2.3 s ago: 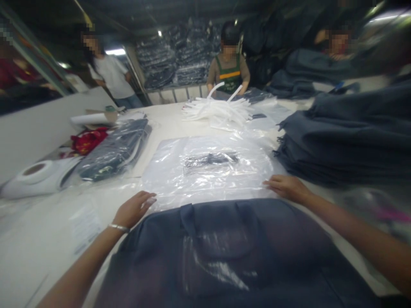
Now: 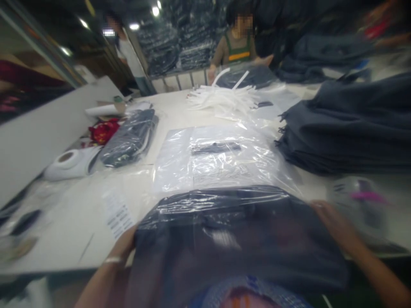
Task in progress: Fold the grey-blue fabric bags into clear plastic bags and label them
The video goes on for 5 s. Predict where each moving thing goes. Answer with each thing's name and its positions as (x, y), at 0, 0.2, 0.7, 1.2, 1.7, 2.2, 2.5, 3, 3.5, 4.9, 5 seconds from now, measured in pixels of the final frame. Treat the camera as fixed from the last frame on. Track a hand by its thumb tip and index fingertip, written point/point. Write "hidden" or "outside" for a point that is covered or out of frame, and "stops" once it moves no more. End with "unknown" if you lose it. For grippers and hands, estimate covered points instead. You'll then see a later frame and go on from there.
grey-blue fabric bag: (231, 240) (234, 240) (236, 237) (230, 232) (227, 229) (227, 231) (223, 230) (215, 235) (211, 238) (217, 189) (216, 186)
clear plastic bag: (220, 175) (220, 176) (221, 178) (217, 186) (217, 188) (218, 187) (217, 187) (269, 164) stops
left hand: (142, 223)/(148, 221) (134, 229)/(139, 224) (147, 230)/(151, 228) (143, 230)/(146, 227) (134, 249)/(137, 233) (181, 237)/(188, 231) (191, 255)/(194, 240) (260, 260)/(256, 233) (261, 265)/(261, 240) (216, 190)/(208, 171) (214, 190)/(205, 169)

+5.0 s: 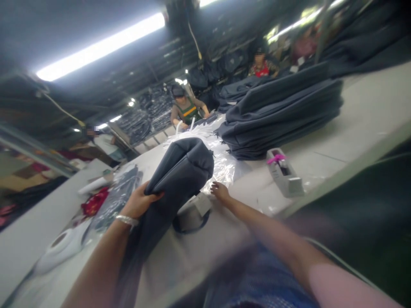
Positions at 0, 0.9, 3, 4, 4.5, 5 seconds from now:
grey-blue fabric bag: (165, 190) (156, 197) hidden hidden (169, 217) (170, 210)
left hand: (165, 193)/(163, 186) (153, 196)/(149, 190) unknown

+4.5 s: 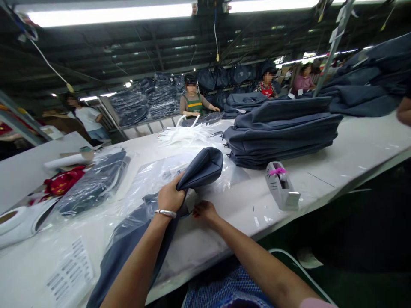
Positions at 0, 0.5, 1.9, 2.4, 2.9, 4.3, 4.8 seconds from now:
grey-blue fabric bag: (164, 210) (166, 203) (167, 195) (166, 195) (165, 196) (160, 218) (174, 221)
left hand: (182, 188)/(184, 173) (180, 184)/(182, 171) (179, 183)/(180, 175) (180, 183)/(181, 175) (180, 184)/(182, 175) (186, 200)/(189, 181) (201, 220)/(211, 202)
right hand: (192, 205)/(195, 208) (187, 199)/(186, 200) (189, 193)/(189, 193) unknown

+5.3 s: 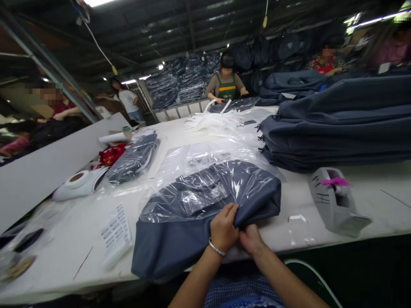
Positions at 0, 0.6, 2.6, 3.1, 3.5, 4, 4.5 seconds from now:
grey-blue fabric bag: (204, 214) (210, 211) hidden (215, 210) (215, 206) (221, 201) (220, 203)
clear plastic bag: (202, 180) (202, 180) (212, 173) (213, 173) (213, 174) (213, 174) (209, 182)
left hand: (232, 226)/(238, 204) (195, 231)/(206, 215) (148, 209)/(147, 201) unknown

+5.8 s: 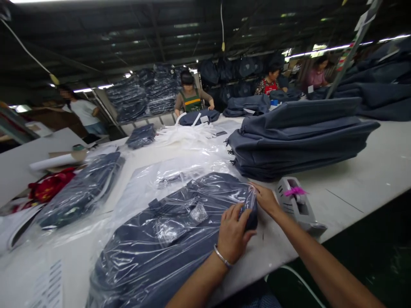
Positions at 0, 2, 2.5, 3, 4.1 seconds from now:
grey-blue fabric bag: (180, 241) (186, 233) (186, 228) (171, 237) (173, 230)
clear plastic bag: (177, 218) hidden hidden (172, 246) hidden
right hand: (253, 188)/(246, 183) (144, 293)/(140, 298) (139, 288)/(145, 284) (259, 249)/(262, 235) unknown

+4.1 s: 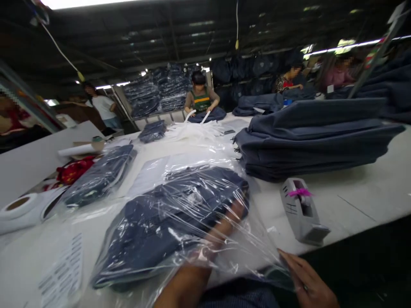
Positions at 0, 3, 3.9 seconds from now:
grey-blue fabric bag: (177, 218) (168, 248) (183, 213)
clear plastic bag: hidden (168, 271) (186, 236)
left hand: (251, 203)/(254, 195) outside/(49, 305) (140, 269)/(125, 253)

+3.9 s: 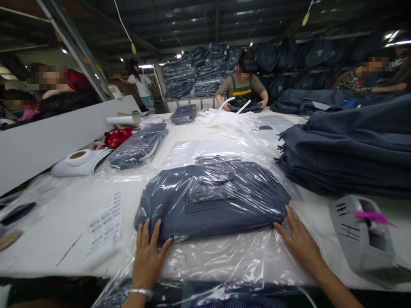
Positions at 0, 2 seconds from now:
grey-blue fabric bag: (213, 199) (193, 205)
clear plastic bag: (213, 222) (196, 219)
left hand: (168, 239)/(158, 221) outside
right hand: (276, 224)/(287, 206) outside

